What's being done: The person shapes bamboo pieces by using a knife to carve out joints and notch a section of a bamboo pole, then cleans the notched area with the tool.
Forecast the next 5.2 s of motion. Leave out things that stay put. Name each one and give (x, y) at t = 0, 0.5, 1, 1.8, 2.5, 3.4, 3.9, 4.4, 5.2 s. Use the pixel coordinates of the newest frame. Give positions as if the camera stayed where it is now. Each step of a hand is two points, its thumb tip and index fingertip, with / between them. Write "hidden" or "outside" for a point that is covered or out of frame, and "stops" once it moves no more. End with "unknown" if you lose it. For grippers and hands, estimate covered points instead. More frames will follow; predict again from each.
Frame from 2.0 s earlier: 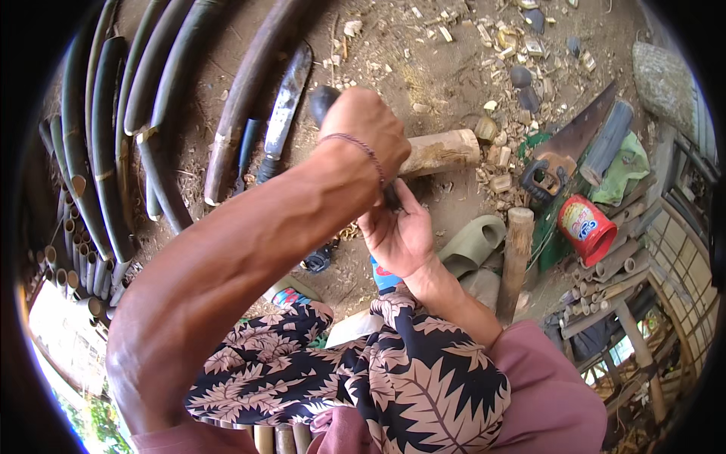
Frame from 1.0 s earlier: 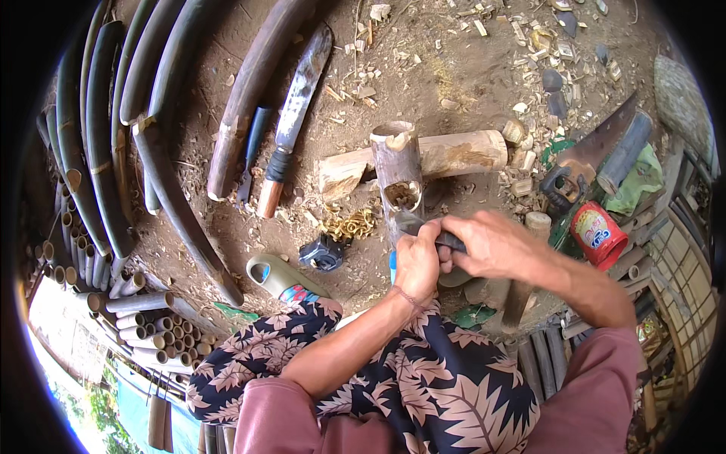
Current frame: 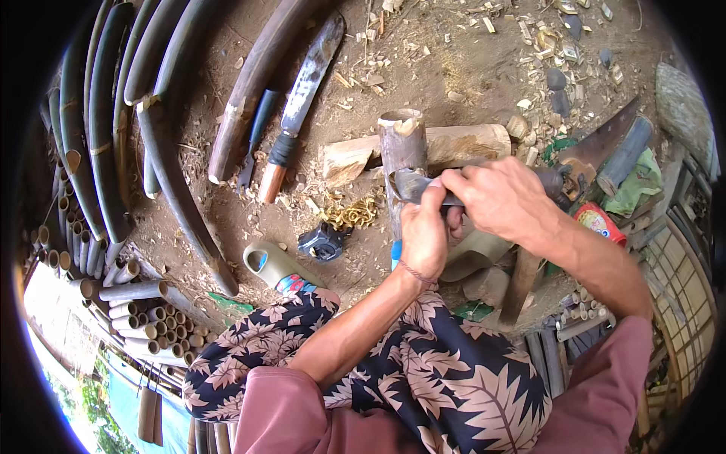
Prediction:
curved carving knife with dark wooden handle: (451, 191) (452, 171) (467, 252) (472, 241) (498, 221) (443, 261) (450, 247) (464, 244) (433, 234)
left hand: (437, 180)/(453, 201) (418, 191)/(450, 195) (464, 284)/(445, 243) (427, 202)/(399, 181) (422, 197)/(402, 175) (419, 205)/(410, 174) (433, 195)/(410, 173) (423, 202)/(404, 173) (417, 195)/(410, 182)
right hand: (458, 203)/(461, 188) (432, 179)/(443, 170) (494, 251)/(504, 222) (461, 176)/(468, 163) (508, 159)/(507, 166) (424, 299)/(424, 288) (436, 279)/(433, 272) (446, 278)/(443, 271) (428, 269)/(425, 264)

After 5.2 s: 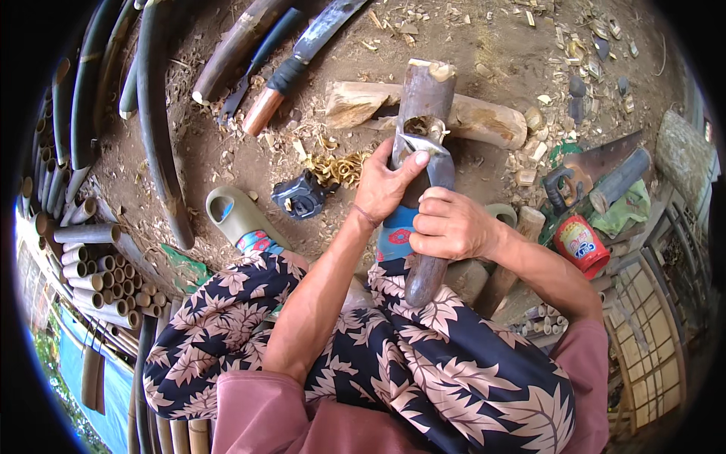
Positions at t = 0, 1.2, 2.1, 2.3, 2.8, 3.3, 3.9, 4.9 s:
curved carving knife with dark wooden handle: (438, 202) (580, 112) (634, 272) (634, 272) (634, 272) (634, 272) (634, 272) (658, 238)
dark bamboo pole with trimmed end: (155, 127) (155, 127) (225, 7) (540, 344) outside (559, 434) (580, 449) (167, 59)
left hand: (428, 156)/(417, 146) (347, 130)/(328, 119) (316, 1)/outside (597, 332)/(638, 58) unknown
right hand: (424, 242)/(422, 235) (575, 92)/(578, 69) (521, 200)/(554, 171) (538, 247)/(567, 228) (589, 348)/(630, 337) unknown

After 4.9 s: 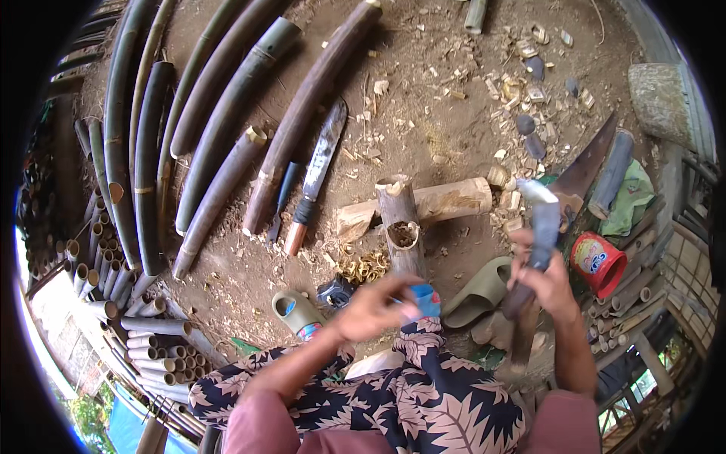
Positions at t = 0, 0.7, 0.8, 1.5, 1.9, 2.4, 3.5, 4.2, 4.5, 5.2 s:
curved carving knife with dark wooden handle: (538, 257) (420, 258) (418, 261) (417, 246) (408, 266) (397, 266) (402, 251) (378, 278) (398, 285) (362, 259)
left hand: (406, 297)/(402, 261) (424, 260)/(433, 291) (423, 261)/(428, 295) (433, 252)/(459, 250) (422, 263)/(437, 275) (411, 259)/(409, 276) (444, 319)/(437, 292) (348, 321)/(358, 289) (397, 330)/(392, 302) (339, 280)/(333, 268)
right hand: (524, 264)/(520, 229) (435, 291)/(431, 268) (431, 292)/(426, 267) (463, 283)/(455, 253) (434, 300)/(429, 275) (412, 297)/(415, 265) (431, 261)/(440, 256) (393, 272)/(381, 278) (406, 274)/(403, 283) (366, 256)/(357, 258)

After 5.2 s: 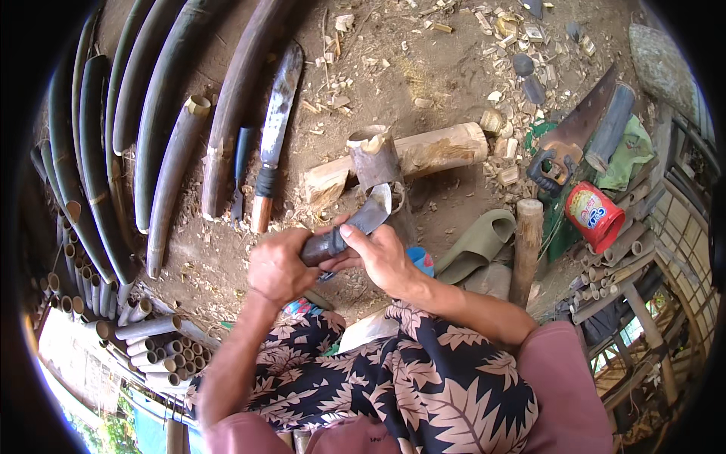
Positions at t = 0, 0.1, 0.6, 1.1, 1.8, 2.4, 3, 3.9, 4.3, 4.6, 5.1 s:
curved carving knife with dark wooden handle: (339, 238) (343, 225) (375, 189) (377, 266) (445, 242) (419, 245) (435, 223) (465, 225) (479, 236) (461, 195) (460, 192)
left hand: (317, 256)/(308, 244) (296, 237)/(295, 225) (340, 178)/(332, 183) (373, 294)/(363, 278) (463, 300)/(454, 245) (410, 232)/(418, 243) (428, 205)/(432, 231) (484, 293)/(460, 240) (438, 281)/(427, 228) (389, 219)/(359, 193) (410, 201)/(379, 183)
right hand: (344, 229)/(333, 231) (360, 214)/(335, 212) (403, 190)/(373, 184) (379, 248)/(374, 250) (439, 268)/(432, 226) (416, 255)/(411, 229) (435, 233)/(426, 207) (455, 205)/(444, 228) (468, 239)/(468, 220) (451, 186)/(458, 170) (446, 191)/(451, 176)

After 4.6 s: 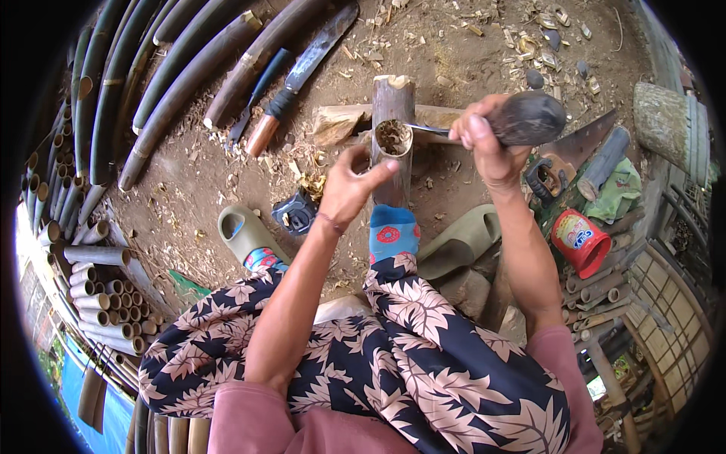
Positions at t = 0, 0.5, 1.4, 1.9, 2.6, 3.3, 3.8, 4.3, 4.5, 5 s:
curved carving knife with dark wooden handle: (476, 129) (475, 129) (455, 196) (435, 209) (424, 211) (414, 192) (439, 111) (441, 97) (554, 51) (511, 71)
dark bamboo pole with trimmed end: (172, 93) (172, 93) (172, 93) (172, 93) (172, 93) (172, 93) (172, 93) (172, 93) (172, 93) (176, 53)
left hand: (394, 163)/(365, 146) (414, 160)/(386, 145) (407, 167)/(398, 150) (420, 162)/(402, 151) (400, 168)/(394, 152) (404, 153)/(394, 162) (417, 136)/(394, 152) (389, 172)/(370, 165) (207, 92)/(190, 73) (209, 52)/(187, 26)
right hand: (469, 117)/(477, 106) (463, 124)/(469, 115) (428, 208)/(437, 203) (417, 243)/(415, 231) (412, 252)/(408, 240) (405, 231)/(403, 222) (439, 91)/(447, 95) (433, 83)/(430, 81) (533, 46)/(543, 39) (524, 93)/(534, 66)

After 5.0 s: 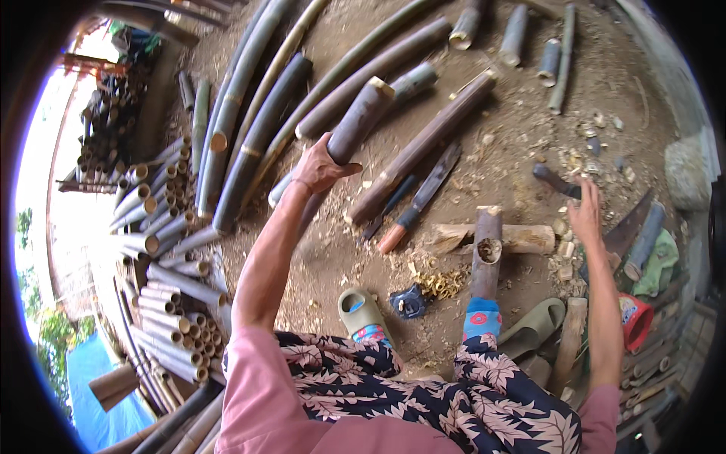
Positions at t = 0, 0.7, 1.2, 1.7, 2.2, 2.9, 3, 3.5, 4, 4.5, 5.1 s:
curved carving knife with dark wooden handle: (564, 186) (567, 184) (567, 184) (567, 184) (567, 184) (567, 184) (567, 184) (565, 198) (517, 291) (518, 310) (515, 282)
dark bamboo pole with trimmed end: (329, 157) (579, 274) (566, 351) (564, 336) (565, 322) (553, 314) (541, 325) (517, 310) (542, 315) (539, 317) (556, 319)
left hand: (360, 166)/(336, 136) (626, 265)/(613, 179) (592, 358)/(628, 282) (590, 355)/(616, 285) (586, 344)/(612, 274) (565, 353)/(571, 283) (549, 357)/(563, 282) (516, 365)/(526, 283) (546, 364)/(549, 276) (549, 349)/(551, 264) (566, 350)/(580, 263)
right hand: (574, 202)/(580, 178) (628, 300)/(653, 270) unknown

